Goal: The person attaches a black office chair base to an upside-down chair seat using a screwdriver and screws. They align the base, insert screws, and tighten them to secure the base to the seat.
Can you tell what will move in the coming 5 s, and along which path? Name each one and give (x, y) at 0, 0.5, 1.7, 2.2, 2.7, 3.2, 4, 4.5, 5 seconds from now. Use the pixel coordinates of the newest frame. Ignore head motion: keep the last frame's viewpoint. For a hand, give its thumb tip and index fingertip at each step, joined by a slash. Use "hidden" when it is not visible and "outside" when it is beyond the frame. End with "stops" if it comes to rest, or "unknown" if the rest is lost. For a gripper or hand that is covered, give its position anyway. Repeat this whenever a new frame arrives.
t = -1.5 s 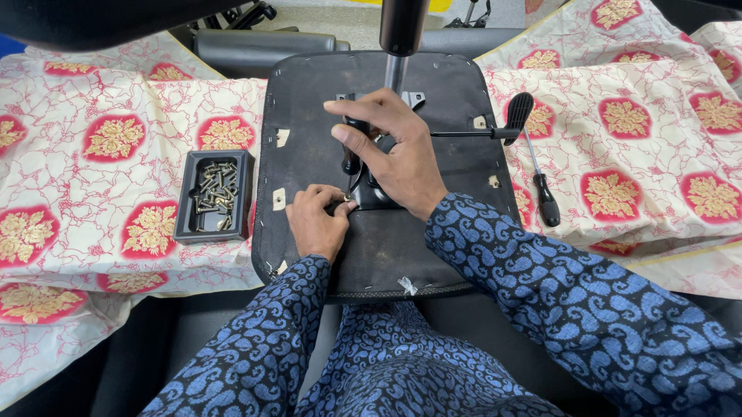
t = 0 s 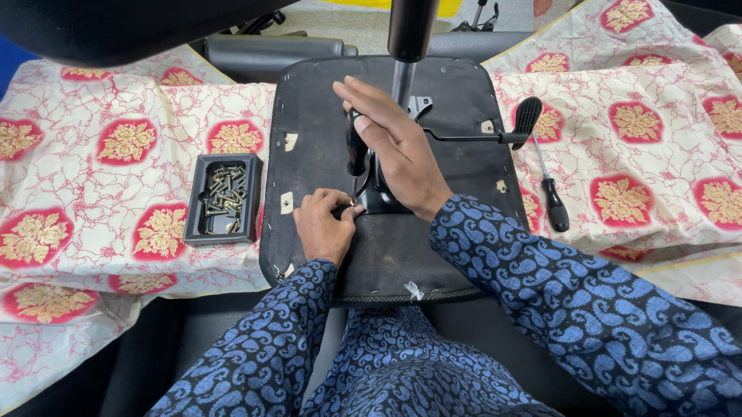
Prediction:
right hand: (359, 122)/(339, 87) (332, 141)/(325, 116) (351, 130)/(349, 116) (341, 139)/(332, 112) (354, 129)/(340, 85) (352, 129)/(337, 89) (353, 128)/(346, 85) (349, 136)/(343, 102) (344, 141)/(342, 110)

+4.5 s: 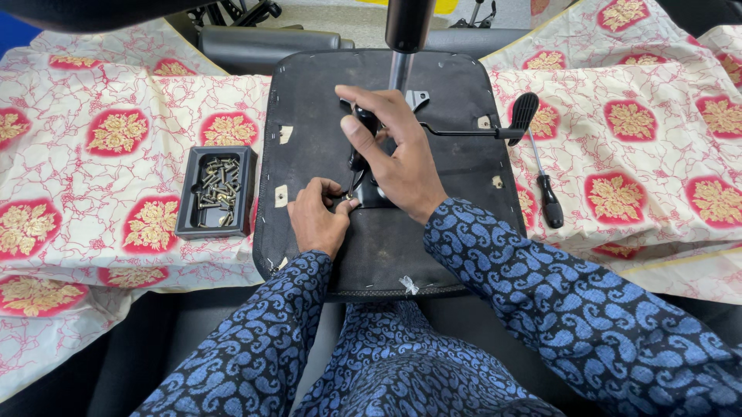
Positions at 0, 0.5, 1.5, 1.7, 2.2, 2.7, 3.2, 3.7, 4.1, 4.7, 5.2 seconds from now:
right hand: (347, 128)/(341, 94) (341, 133)/(340, 102) (352, 121)/(336, 86) (347, 122)/(338, 84) (347, 120)/(330, 95) (340, 128)/(335, 104) (344, 121)/(334, 92) (353, 118)/(337, 81) (336, 133)/(335, 106) (336, 126)/(328, 94) (361, 118)/(336, 87)

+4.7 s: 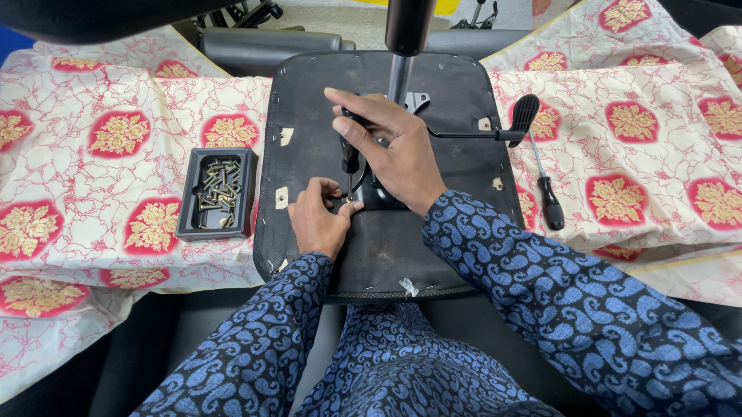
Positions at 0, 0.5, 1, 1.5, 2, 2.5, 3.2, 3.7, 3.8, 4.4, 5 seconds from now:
right hand: (337, 128)/(330, 95) (362, 119)/(338, 89) (338, 124)/(334, 112) (341, 126)/(333, 88) (354, 115)/(340, 79) (348, 119)/(337, 96) (347, 122)/(334, 94) (337, 130)/(332, 105) (334, 130)/(330, 104) (340, 128)/(334, 105) (345, 126)/(340, 103)

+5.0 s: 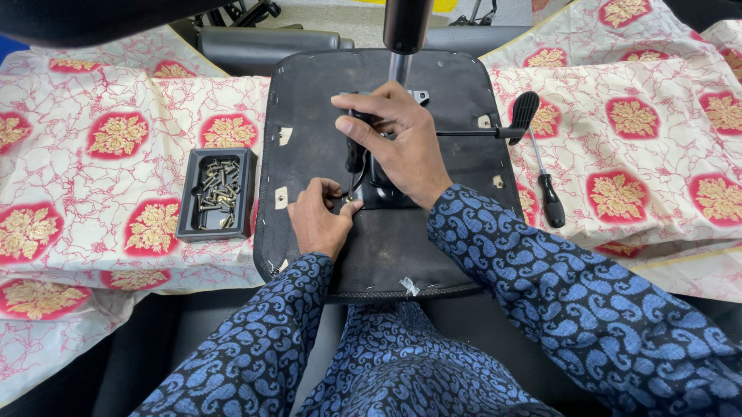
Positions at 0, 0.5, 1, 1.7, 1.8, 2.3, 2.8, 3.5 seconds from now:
right hand: (342, 125)/(337, 103) (344, 122)/(333, 94) (358, 112)/(348, 75) (342, 121)/(331, 100) (337, 127)/(331, 108) (339, 130)/(332, 104) (338, 128)/(329, 94) (342, 128)/(336, 105)

